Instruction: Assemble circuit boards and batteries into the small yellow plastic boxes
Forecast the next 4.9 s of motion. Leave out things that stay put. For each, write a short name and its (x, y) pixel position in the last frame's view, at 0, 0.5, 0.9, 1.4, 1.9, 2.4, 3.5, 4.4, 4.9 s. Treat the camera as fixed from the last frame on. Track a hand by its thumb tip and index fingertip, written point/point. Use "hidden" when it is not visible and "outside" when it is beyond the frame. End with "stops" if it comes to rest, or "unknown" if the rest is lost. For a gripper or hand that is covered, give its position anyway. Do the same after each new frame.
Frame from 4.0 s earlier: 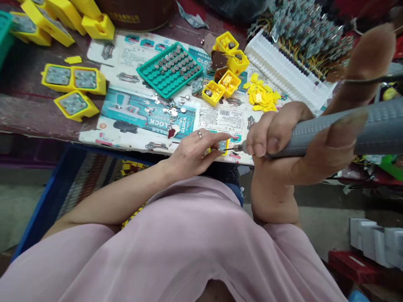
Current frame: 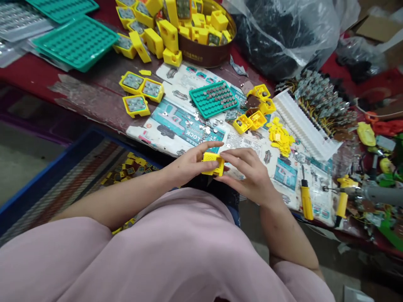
small yellow plastic box: (213, 164) (177, 133) (183, 130) (185, 128) (182, 128) (178, 128) (191, 130) (184, 128) (192, 131)
left hand: (224, 163)/(223, 146) (187, 130)/(185, 123) (191, 129)/(190, 119) (196, 130)/(193, 122) (190, 126)/(188, 121) (188, 126)/(187, 124) (198, 132)/(200, 124) (191, 127)/(190, 124) (200, 135)/(202, 123)
right hand: (219, 178)/(219, 156) (225, 104)/(223, 105) (209, 109)/(207, 110) (195, 128)/(193, 130) (218, 99)/(214, 101) (207, 99)/(205, 102) (199, 126)/(197, 127) (203, 93)/(203, 94) (205, 126)/(202, 128)

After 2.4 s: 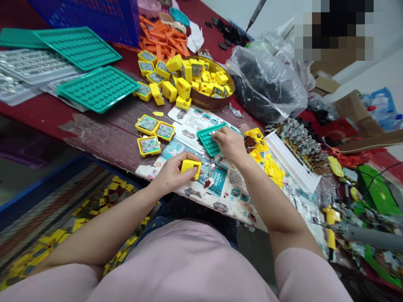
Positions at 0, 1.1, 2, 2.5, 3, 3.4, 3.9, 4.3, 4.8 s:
small yellow plastic box: (191, 169) (203, 170) (195, 167) (204, 172) (214, 184) (218, 195) (219, 194) (225, 194) (225, 193)
left hand: (202, 168)/(198, 163) (210, 174)/(210, 163) (204, 168)/(200, 162) (212, 177)/(212, 163) (221, 189)/(222, 179) (224, 199)/(225, 191) (231, 200)/(222, 187) (237, 200)/(231, 186) (234, 193)/(230, 184)
right hand: (213, 138)/(211, 140) (213, 170)/(210, 170) (210, 132)/(209, 132) (219, 171)/(216, 172) (225, 187)/(218, 186) (227, 196)/(231, 190) (273, 181)/(269, 179) (269, 170)/(267, 167) (285, 178)/(283, 168)

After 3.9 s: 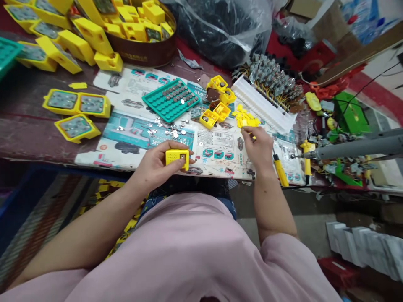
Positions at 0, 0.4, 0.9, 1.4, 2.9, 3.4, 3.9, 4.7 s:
small yellow plastic box: (178, 159) (185, 158) (185, 156) (195, 151) (180, 138) (202, 155) (198, 156) (199, 160)
yellow battery cover: hidden hidden (256, 121) (211, 152) (225, 137) (210, 154) (202, 153) (203, 156)
left hand: (190, 161)/(182, 152) (197, 159)/(192, 148) (192, 153)/(191, 147) (200, 148)/(201, 137) (182, 136)/(181, 123) (205, 150)/(206, 141) (204, 151)/(204, 141) (203, 153)/(207, 145)
right hand: (242, 132)/(238, 131) (241, 123)/(240, 121) (256, 126)/(254, 116) (214, 155)/(214, 147) (225, 141)/(221, 138) (215, 161)/(209, 160) (208, 161)/(202, 161) (203, 163)/(204, 151)

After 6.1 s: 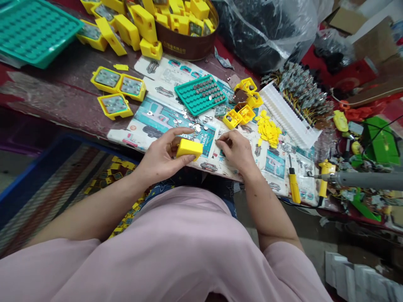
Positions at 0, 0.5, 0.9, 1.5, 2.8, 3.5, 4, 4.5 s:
small yellow plastic box: (190, 149) (171, 143) (166, 141) (171, 129) (203, 143) (235, 164) (232, 159) (231, 157)
yellow battery cover: (197, 151) (178, 144) (173, 142) (176, 127) (209, 142) (240, 165) (236, 161) (236, 158)
left hand: (199, 157)/(195, 135) (178, 145)/(174, 129) (174, 140)/(171, 130) (178, 126)/(174, 117) (212, 144)/(208, 130) (235, 166)/(239, 158) (233, 158)/(234, 151) (197, 120)/(198, 122)
right hand: (218, 142)/(217, 142) (222, 135)/(219, 135) (214, 133)/(210, 132) (187, 141)/(183, 135) (234, 156)/(231, 149) unknown

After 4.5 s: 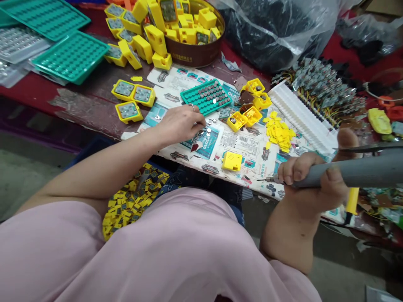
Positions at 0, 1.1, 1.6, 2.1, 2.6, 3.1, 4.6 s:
small yellow plastic box: (232, 162) (232, 162) (232, 162) (232, 162) (232, 162) (233, 163) (236, 174)
gray electric screwdriver: (346, 174) (379, 195) (391, 203) (376, 189) (351, 168) (338, 153) outside
yellow battery cover: (237, 163) (237, 163) (237, 163) (237, 163) (236, 163) (237, 163) (241, 174)
left hand: (200, 123)/(202, 125) (234, 170)/(234, 172) (241, 175)/(236, 176) (238, 175)/(234, 177) (232, 170)/(235, 157) (230, 168)/(237, 158) (231, 173)/(247, 160)
right hand: (332, 171)/(322, 163) (397, 212)/(382, 149) (368, 216)/(370, 160) (304, 191)/(300, 149) (320, 166)/(343, 115) (273, 152)/(281, 114) (236, 183)/(240, 163)

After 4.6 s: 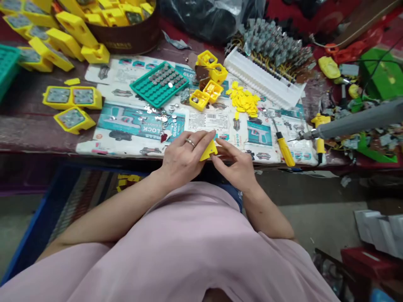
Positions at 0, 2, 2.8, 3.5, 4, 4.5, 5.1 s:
small yellow plastic box: (209, 150) (189, 149) (188, 152) hidden hidden hidden (192, 155)
yellow battery cover: (213, 148) (193, 148) (192, 150) hidden hidden hidden (196, 153)
left hand: (204, 151)/(214, 132) (193, 149)/(196, 133) (194, 151)/(194, 137) unknown

